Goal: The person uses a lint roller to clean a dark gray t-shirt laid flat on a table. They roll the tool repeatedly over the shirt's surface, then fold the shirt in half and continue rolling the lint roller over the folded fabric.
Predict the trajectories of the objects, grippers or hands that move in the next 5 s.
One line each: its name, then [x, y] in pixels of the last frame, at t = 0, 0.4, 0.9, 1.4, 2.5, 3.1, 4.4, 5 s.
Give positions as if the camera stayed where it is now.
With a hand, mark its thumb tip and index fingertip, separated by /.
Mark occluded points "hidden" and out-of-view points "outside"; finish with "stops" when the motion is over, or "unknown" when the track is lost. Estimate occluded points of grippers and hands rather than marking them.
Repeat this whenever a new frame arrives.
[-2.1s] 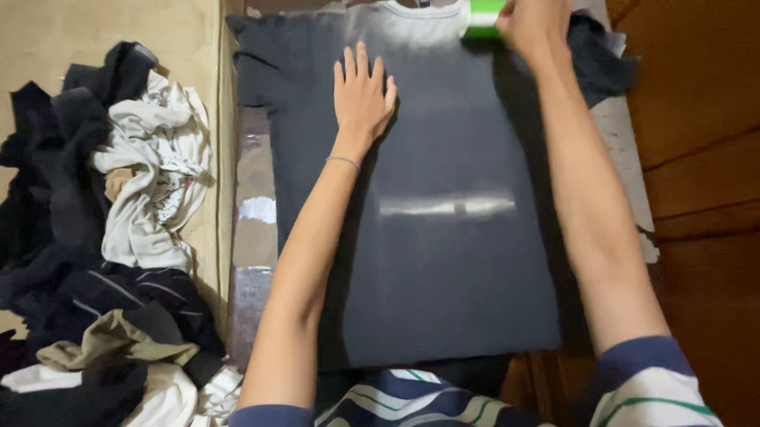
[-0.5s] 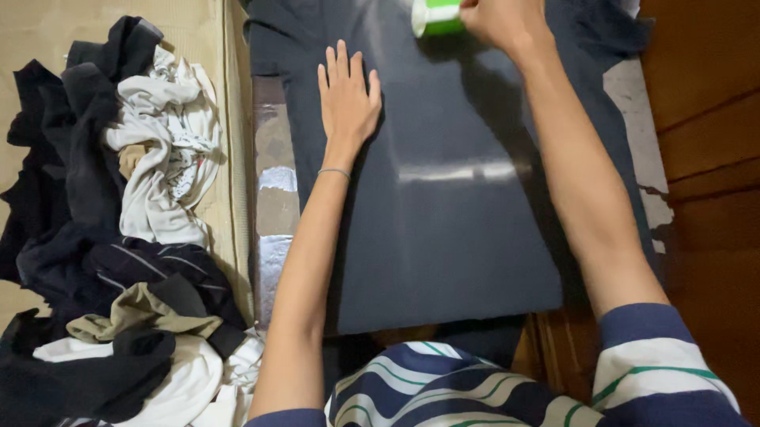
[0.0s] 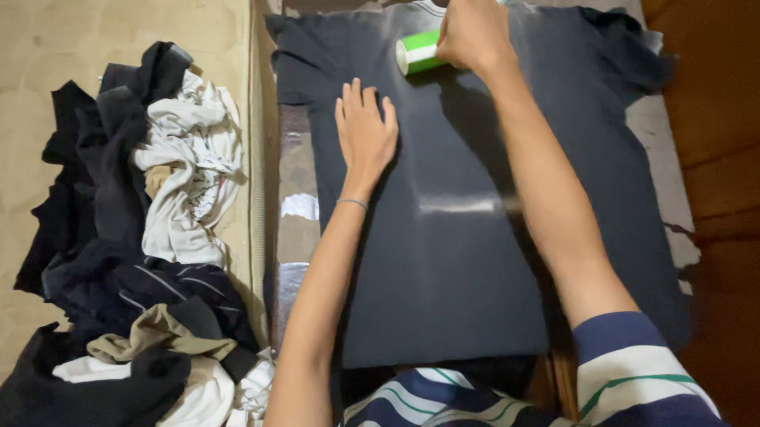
green and white lint roller: [425, 52] [406, 72] [378, 101] [369, 22] [386, 32] [386, 22] [362, 93] [359, 68]
left hand: [387, 101]/[371, 89] [387, 108]/[368, 90] [343, 67]/[349, 48] [324, 40]/[322, 20] [325, 50]/[327, 23] [325, 48]/[327, 24] [315, 47]/[326, 16] [305, 171]/[295, 139]

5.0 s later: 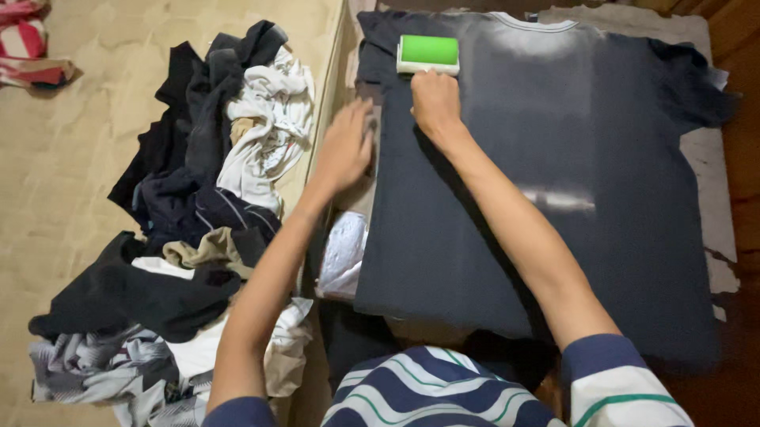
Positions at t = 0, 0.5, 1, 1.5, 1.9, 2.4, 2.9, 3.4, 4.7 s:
green and white lint roller: [429, 57] [405, 151] [412, 108] [399, 145] [397, 163] [402, 172] [407, 304] [448, 168] [447, 264]
left hand: [366, 133]/[364, 104] [359, 267]/[344, 235] [354, 263]/[346, 230] [352, 261]/[346, 229] [358, 266]/[342, 240] [361, 275]/[349, 250] [340, 266]/[344, 244] [398, 207]/[394, 185] [369, 206]/[380, 190]
right hand: [416, 105]/[422, 89] [389, 192]/[391, 194] [410, 150]/[411, 146] [389, 187]/[390, 185] [380, 210]/[380, 208] [388, 216]/[390, 215] [434, 355]/[419, 316] [459, 196]/[461, 182] [479, 272]/[477, 255]

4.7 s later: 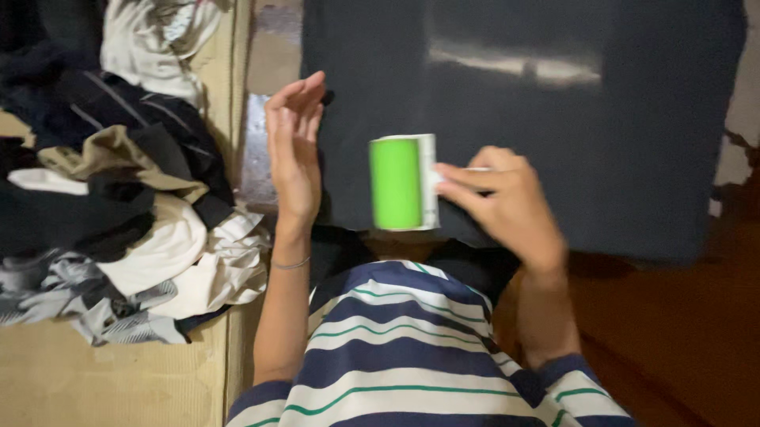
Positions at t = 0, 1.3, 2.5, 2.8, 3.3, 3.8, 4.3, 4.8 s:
green and white lint roller: [406, 181] [648, 182] [637, 216] [495, 124] [557, 139] [658, 200] [632, 44] [626, 244]
left hand: [284, 110]/[303, 80] [378, 135]/[371, 91] [384, 149]/[390, 117] [378, 153]/[384, 115] [444, 148]/[447, 119] [531, 235]/[543, 205] [535, 240]/[546, 202] [534, 241]/[546, 203]
right hand: [447, 191]/[446, 168] [676, 197]/[701, 185] [665, 234]/[683, 229] [525, 145]/[542, 141] [587, 162]/[595, 155] [674, 228]/[670, 243] [637, 76]/[637, 97] [621, 276]/[652, 279]

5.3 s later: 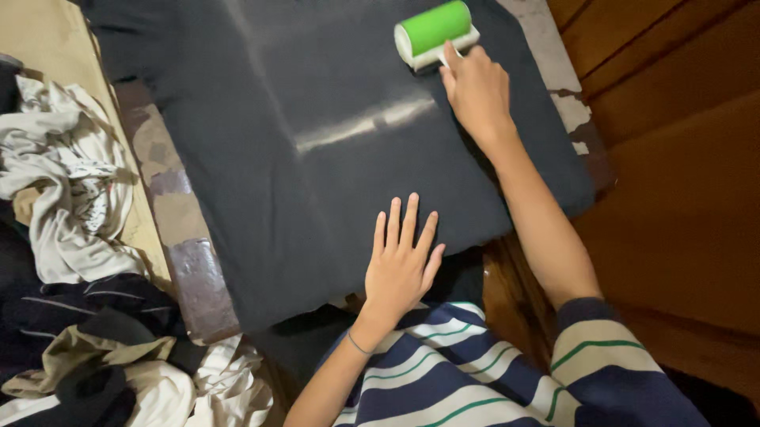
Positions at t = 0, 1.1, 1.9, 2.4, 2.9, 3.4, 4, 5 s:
green and white lint roller: [438, 36] [464, 65] outside [465, 88] [519, 191] outside [557, 14] [559, 24]
left hand: [442, 247]/[432, 213] [427, 189]/[413, 150] [357, 56]/[341, 27] [363, 58]/[354, 27] [436, 81]/[431, 49] [434, 78]/[429, 47] [436, 81]/[432, 50] outside
right hand: [445, 71]/[449, 46] [470, 91]/[474, 81] outside [470, 130]/[472, 97] [520, 231]/[529, 202] [540, 32]/[548, 0] [560, 61]/[572, 25] [570, 156]/[582, 138]

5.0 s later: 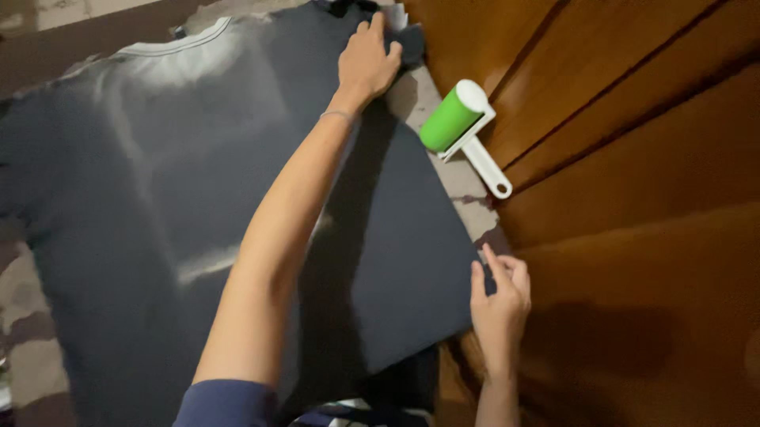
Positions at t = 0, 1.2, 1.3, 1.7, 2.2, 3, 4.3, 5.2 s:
dark gray t-shirt: [249, 225] [209, 228] [200, 225] [179, 243] [173, 252] [191, 264] [184, 263] [160, 257]
left hand: [394, 46]/[382, 23] outside outside [165, 66]/[138, 31] [181, 70]/[170, 62] [215, 200]/[232, 197] [309, 374]/[305, 356] [137, 79]/[95, 54]
right hand: [476, 265]/[485, 245] [356, 326]/[370, 319] [328, 342]/[342, 334] [319, 396]/[307, 365] outside/[306, 404] [397, 395]/[417, 395] [418, 397]/[430, 384] [203, 89]/[201, 72]

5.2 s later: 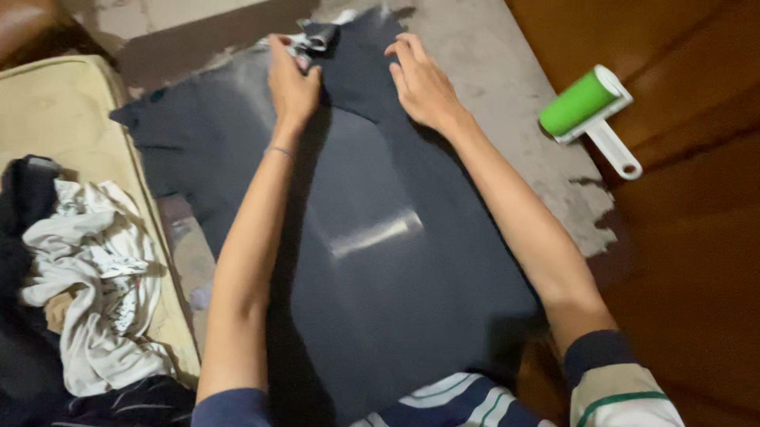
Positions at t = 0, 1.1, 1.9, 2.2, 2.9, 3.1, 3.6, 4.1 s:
green and white lint roller: [588, 110] [588, 110] [588, 110] [588, 110] [588, 110] [588, 110] [576, 98] [492, 129]
dark gray t-shirt: [347, 219] [351, 212] [343, 217] [342, 213] [335, 209] stops
left hand: [317, 65]/[291, 43] [320, 101]/[298, 64] [278, 60]/[262, 46] [300, 63]/[285, 34] [386, 36]/[379, 10] [391, 34]/[383, 6] [385, 43]/[371, 29] [384, 111]/[379, 56]
right hand: [395, 68]/[391, 53] [340, 45]/[346, 9] [363, 122]/[360, 112] [363, 113]/[361, 106] [387, 127]/[391, 86] [409, 200]/[403, 156] [592, 142]/[597, 117] [514, 177]/[510, 153]

